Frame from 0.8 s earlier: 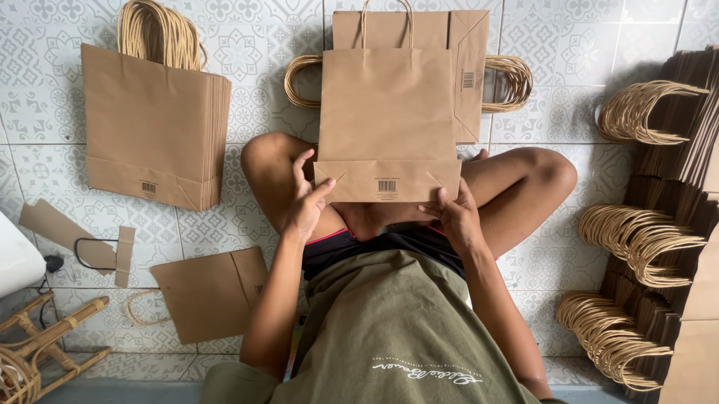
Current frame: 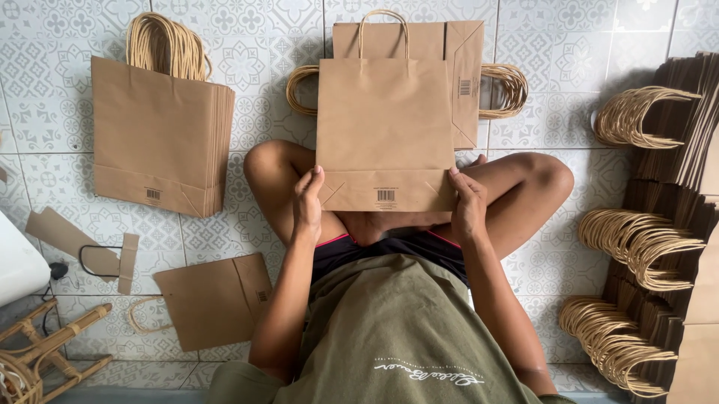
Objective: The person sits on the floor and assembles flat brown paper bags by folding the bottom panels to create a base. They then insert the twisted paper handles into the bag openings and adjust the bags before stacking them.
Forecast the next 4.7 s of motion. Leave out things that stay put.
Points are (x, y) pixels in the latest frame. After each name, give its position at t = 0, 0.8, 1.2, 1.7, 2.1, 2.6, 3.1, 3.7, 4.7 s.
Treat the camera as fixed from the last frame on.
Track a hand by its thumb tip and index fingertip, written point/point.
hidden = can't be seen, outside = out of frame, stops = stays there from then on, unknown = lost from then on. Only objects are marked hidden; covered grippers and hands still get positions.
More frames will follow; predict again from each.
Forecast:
brown paper bag with twisted handles: (385, 135) (400, 186) (388, 212) (409, 226) (389, 223) (394, 259) (387, 262) (408, 236) (456, 211)
left hand: (321, 168)/(326, 183) (327, 222)/(326, 234) (332, 201)/(315, 152) (352, 209)/(349, 199) (294, 190)/(319, 186) (331, 221)/(357, 218) (331, 227)/(353, 218) (405, 245)/(417, 213) (372, 230)/(369, 238)
right hand: (456, 170)/(446, 183) (451, 164)/(461, 149) (448, 207)/(455, 192) (464, 227)/(478, 228) (496, 239)/(478, 224) (441, 290)/(419, 267) (414, 289)/(409, 276) (427, 249)/(418, 239) (552, 175)/(537, 118)

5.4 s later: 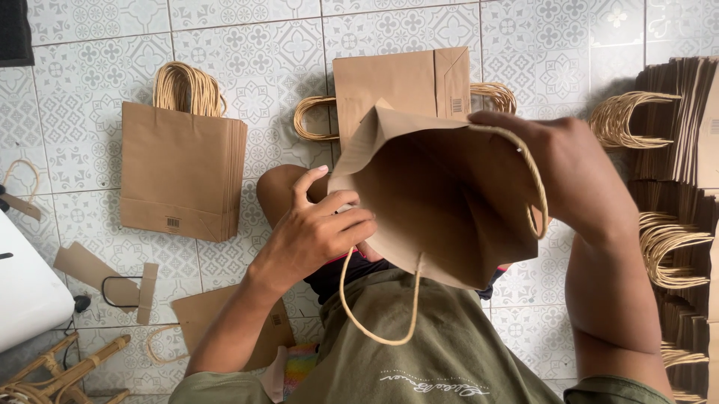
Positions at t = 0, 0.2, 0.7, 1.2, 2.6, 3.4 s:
brown paper bag with twisted handles: (433, 196) (422, 201) (404, 218) (362, 174) (403, 212) (415, 177)
left hand: (377, 234)/(364, 226) (385, 220)/(378, 219) (366, 188)/(358, 194) (287, 157)/(260, 158) (310, 174)/(300, 162) (289, 169)/(286, 162)
right hand: (505, 158)/(477, 113) (453, 174)/(435, 143) (432, 214)/(399, 207) (492, 215)/(431, 213) (459, 224)/(460, 215) (482, 180)/(491, 185)

